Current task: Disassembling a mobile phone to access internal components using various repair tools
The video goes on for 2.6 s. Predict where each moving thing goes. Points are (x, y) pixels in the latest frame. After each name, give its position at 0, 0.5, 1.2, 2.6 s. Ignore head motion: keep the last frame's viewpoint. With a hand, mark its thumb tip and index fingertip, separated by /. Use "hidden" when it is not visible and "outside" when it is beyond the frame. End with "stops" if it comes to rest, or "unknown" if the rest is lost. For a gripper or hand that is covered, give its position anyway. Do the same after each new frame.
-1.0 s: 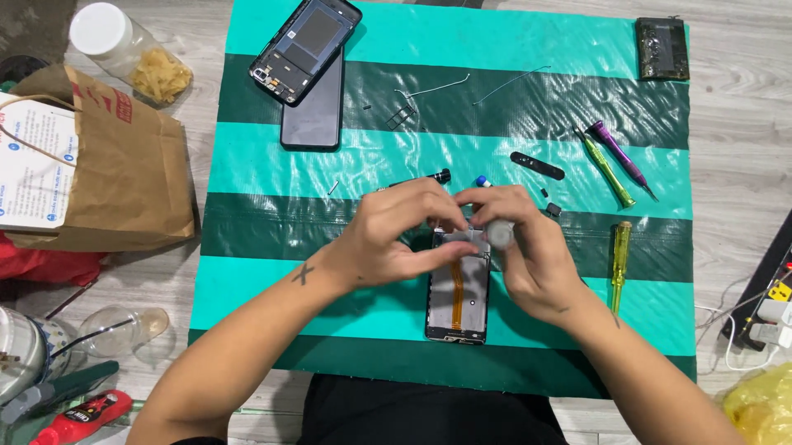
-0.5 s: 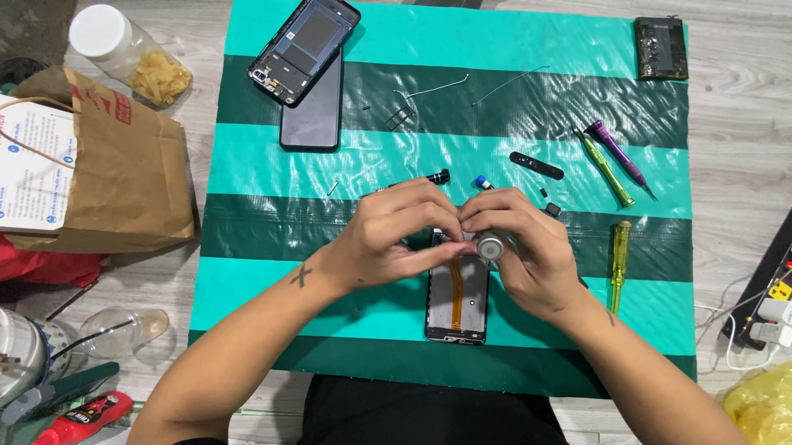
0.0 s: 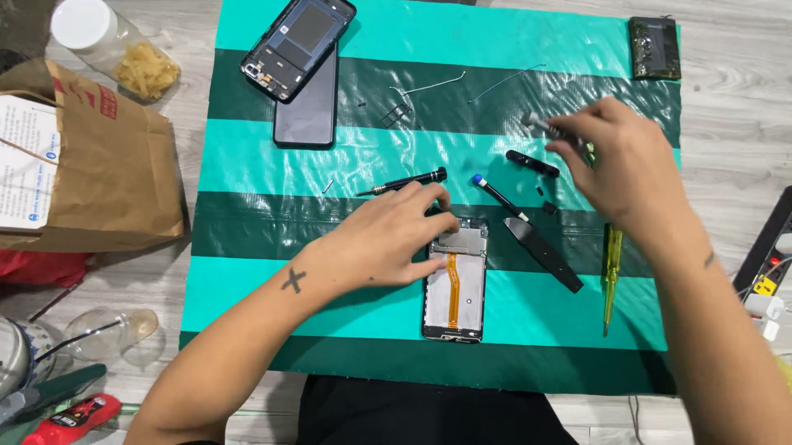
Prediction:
silver precision screwdriver: (551, 129) (531, 114) (538, 115) (538, 115)
black precision screwdriver: (406, 183) (406, 183) (430, 181) (462, 221)
left hand: (444, 265)/(448, 228) (445, 248)/(443, 218) (426, 194)/(429, 178) (446, 238)/(457, 225)
right hand: (550, 145)/(552, 120) (532, 125)/(532, 105) (481, 209)/(473, 178) (443, 238)/(457, 212)

